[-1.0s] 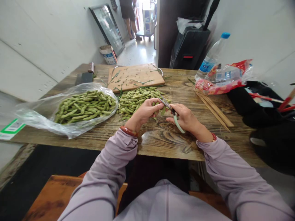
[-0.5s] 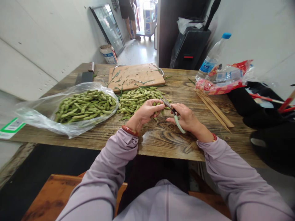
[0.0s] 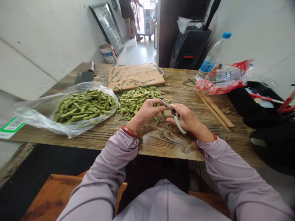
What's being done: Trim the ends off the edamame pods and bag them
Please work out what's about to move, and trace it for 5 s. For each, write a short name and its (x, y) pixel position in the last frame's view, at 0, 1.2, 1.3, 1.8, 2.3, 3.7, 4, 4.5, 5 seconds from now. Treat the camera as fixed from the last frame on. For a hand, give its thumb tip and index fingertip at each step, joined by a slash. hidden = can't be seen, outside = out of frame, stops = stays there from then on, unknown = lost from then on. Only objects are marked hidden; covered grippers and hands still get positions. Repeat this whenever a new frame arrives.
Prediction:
scissors with pale green handles: (175, 114) (175, 112) (175, 112) (176, 112) (175, 113) (179, 108) (177, 109) (176, 111) (175, 111)
handful of green edamame pods: (158, 108) (152, 105) (152, 106) (154, 108) (157, 110) (149, 104) (147, 102) hidden hidden
left hand: (169, 108)/(168, 107) (161, 99)/(157, 99) (162, 99)/(159, 99) (165, 100)/(162, 104) (168, 102)/(165, 105) (156, 96)/(154, 96) (153, 96)/(153, 97) (156, 105)/(157, 105) (157, 104)/(156, 104)
right hand: (166, 121)/(167, 108) (166, 121)/(168, 106) (165, 121)/(167, 106) (166, 119)/(168, 105) (165, 122)/(167, 106) (169, 113)/(172, 102) (168, 114)/(171, 103) (167, 115)/(169, 104) (167, 117)/(169, 105)

